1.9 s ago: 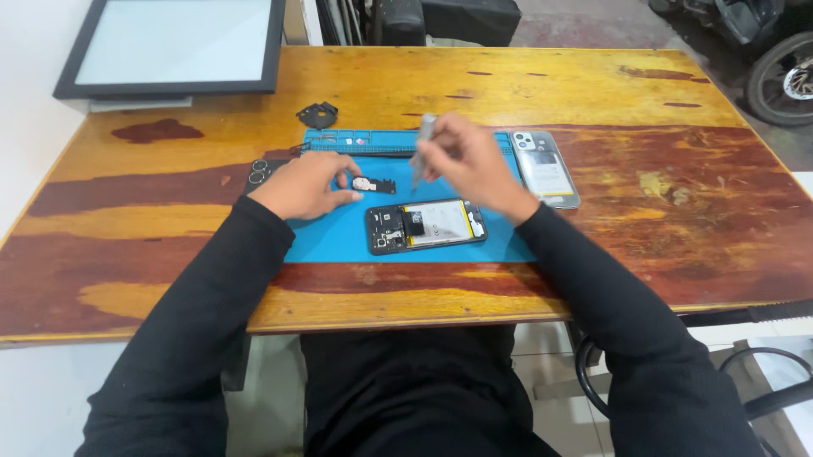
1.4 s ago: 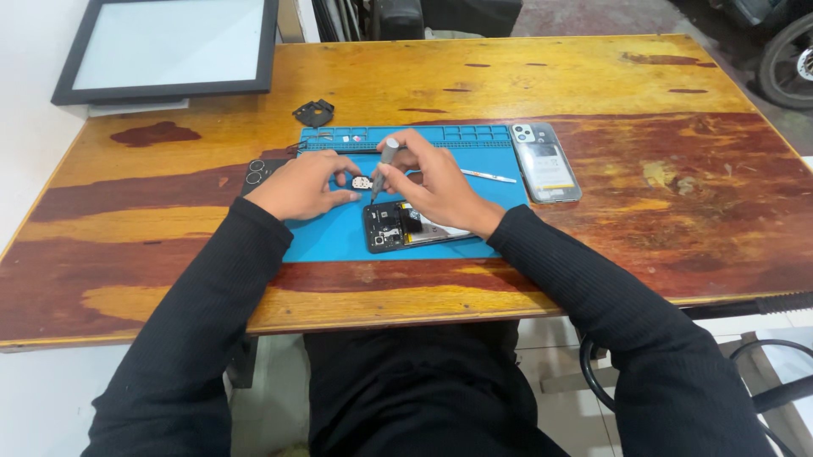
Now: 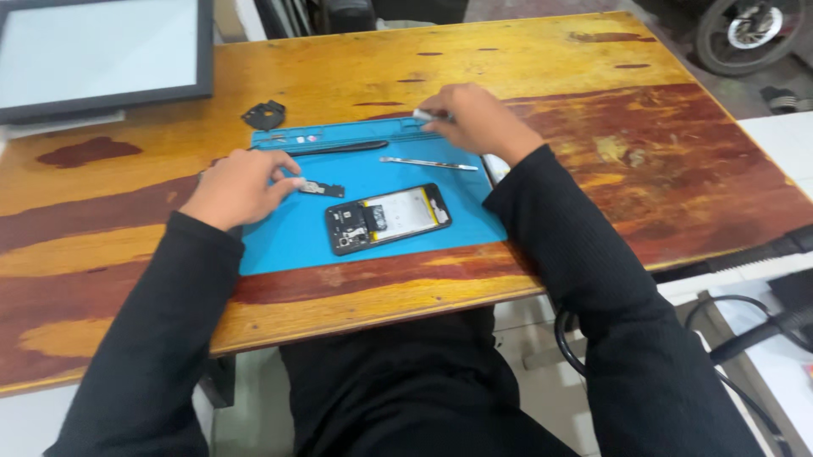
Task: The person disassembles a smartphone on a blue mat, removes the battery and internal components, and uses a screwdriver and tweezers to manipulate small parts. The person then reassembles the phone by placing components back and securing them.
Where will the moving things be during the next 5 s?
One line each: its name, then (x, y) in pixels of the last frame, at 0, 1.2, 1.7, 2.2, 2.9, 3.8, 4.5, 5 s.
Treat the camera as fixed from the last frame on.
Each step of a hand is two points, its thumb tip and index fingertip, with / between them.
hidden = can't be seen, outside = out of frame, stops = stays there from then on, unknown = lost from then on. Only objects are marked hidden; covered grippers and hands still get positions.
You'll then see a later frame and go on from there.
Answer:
silver precision screwdriver: (432, 118) hidden (447, 146) stops
thin metal pry tool: (429, 164) (349, 173) (363, 186) (366, 203) (348, 242) (371, 168) (362, 171) (369, 168)
left hand: (295, 185)/(292, 173) (313, 177)/(314, 173) (318, 193)/(316, 185) (315, 194)/(315, 186) (320, 200)/(318, 195) (321, 201)/(323, 194) (321, 205)/(323, 198) (315, 210)/(316, 201)
right hand: (427, 129)/(420, 111) (369, 171)/(363, 166) (361, 194)/(347, 188) (367, 206)/(350, 201) (372, 263)/(364, 249) (367, 175)/(367, 174) (361, 170)/(363, 170) (360, 166)/(362, 172)

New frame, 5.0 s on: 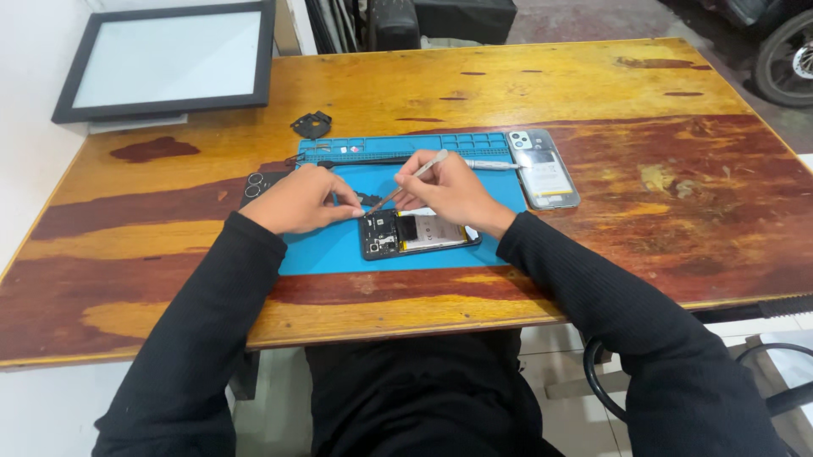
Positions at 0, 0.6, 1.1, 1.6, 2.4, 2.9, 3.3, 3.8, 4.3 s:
thin metal pry tool: (409, 180) (405, 180) (404, 180) (402, 178) (399, 175) (396, 209) (390, 243) (401, 219) (397, 210)
right hand: (400, 178)/(401, 183) (398, 174)/(400, 183) (403, 164)/(399, 178) (393, 169)/(397, 184) (385, 169)/(393, 184) (375, 220)/(383, 214) (392, 260)/(386, 239) (382, 235)/(386, 219) (383, 225)/(379, 218)

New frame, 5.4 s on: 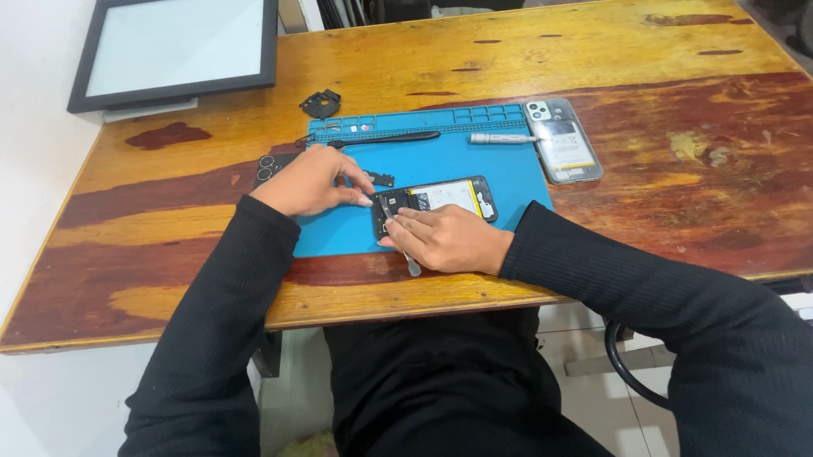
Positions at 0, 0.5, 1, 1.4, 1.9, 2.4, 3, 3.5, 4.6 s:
thin metal pry tool: (400, 240) (414, 164) (471, 121) (477, 117) (473, 123) (455, 127) (442, 157) stops
left hand: (368, 205)/(369, 189) (371, 202)/(371, 193) (374, 189)/(370, 185) (345, 158)/(346, 152) (353, 166)/(350, 167) (384, 198)/(378, 169) (401, 237)/(403, 194) (400, 236)/(397, 207) (407, 241)/(389, 214)
right hand: (393, 247)/(394, 225) (411, 182)/(417, 166) (447, 121)/(452, 109) (453, 117)/(456, 105) (447, 122)/(450, 111) (444, 129)/(437, 133) (438, 149)/(433, 165) stops

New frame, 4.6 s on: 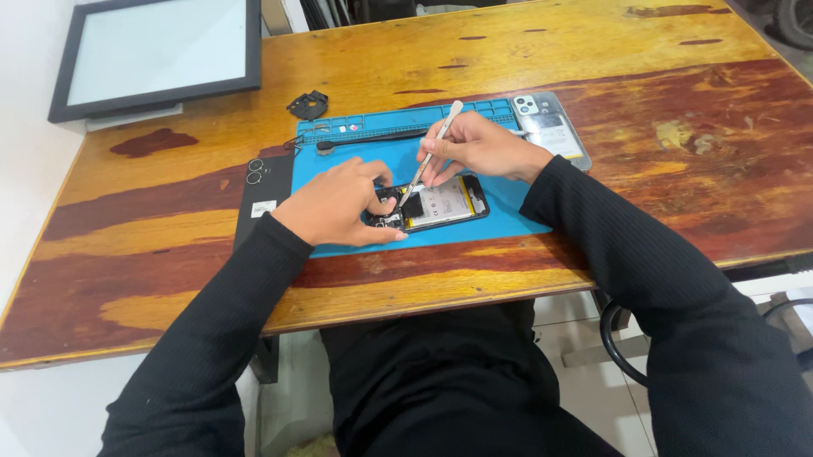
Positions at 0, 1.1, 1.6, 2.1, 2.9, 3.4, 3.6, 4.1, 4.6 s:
thin metal pry tool: (431, 152) (426, 193) (468, 179) (461, 176) (479, 189) (459, 131) (470, 153) (429, 173) (429, 173)
small black phone component plate: hidden hidden hidden hidden hidden hidden hidden (360, 181) (399, 174)
left hand: (398, 240)/(380, 214) (393, 244)/(387, 211) (396, 246)/(387, 203) (397, 246)/(392, 204) (386, 253)/(390, 201) (391, 247)/(394, 190) (386, 246)/(390, 194) (350, 190)/(350, 170) (383, 180)/(382, 171)
right hand: (425, 142)/(421, 162) (431, 210)/(422, 201) (441, 200)/(430, 192) (442, 194)/(429, 185) (454, 207)/(433, 201) (479, 145)/(464, 132) (483, 157)/(471, 134) (474, 152)/(469, 138) (409, 185)/(398, 165)

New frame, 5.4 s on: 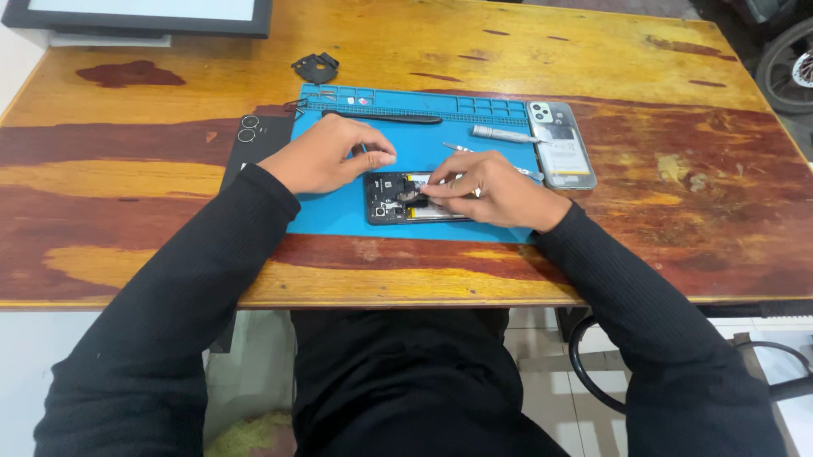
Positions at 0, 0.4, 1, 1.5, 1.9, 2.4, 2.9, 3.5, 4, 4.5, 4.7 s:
thin metal pry tool: (489, 160) (489, 160) (492, 152) (493, 148) (512, 158) (511, 171) (498, 177) (505, 176) (497, 179) (490, 182) (484, 185)
small black phone component plate: (413, 197) (413, 188) (410, 157) (370, 148) (378, 149) (389, 151) stops
left hand: (389, 162)/(391, 155) (390, 167)/(392, 161) (417, 178)/(423, 146) (372, 159)/(370, 142) (396, 217)/(405, 186) (401, 231)/(414, 186) (399, 230)/(412, 187) stops
right hand: (442, 205)/(420, 192) (443, 204)/(419, 191) (440, 156)/(428, 144) (474, 155)/(472, 149) (442, 170)/(443, 167) (424, 197)/(432, 194) stops

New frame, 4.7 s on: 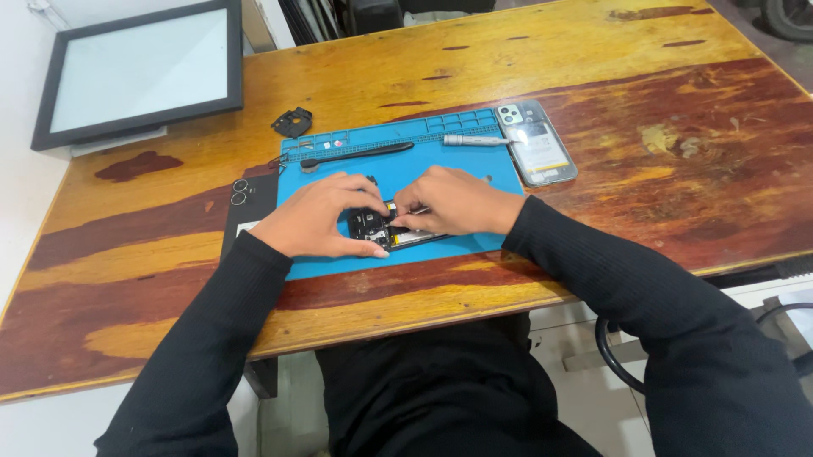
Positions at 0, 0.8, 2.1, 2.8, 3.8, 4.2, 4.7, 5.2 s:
silver precision screwdriver: (475, 141) (424, 130) (335, 179) (317, 188) (293, 199) (310, 186) (317, 197) (322, 199)
thin metal pry tool: (427, 208) hidden (421, 166) stops
left hand: (383, 260)/(383, 216) (360, 213)/(356, 193) (354, 217)/(345, 201) (352, 223)/(339, 211) (356, 226)/(343, 204) (354, 211)/(321, 202) (351, 230)/(350, 221) (356, 232)/(349, 223)
right hand: (396, 226)/(406, 221) (435, 143)/(442, 129) (351, 176)/(350, 169) (332, 180)/(346, 177) (319, 202)/(319, 182) (328, 187)/(333, 177) (333, 187)/(342, 185) (335, 192)/(344, 189)

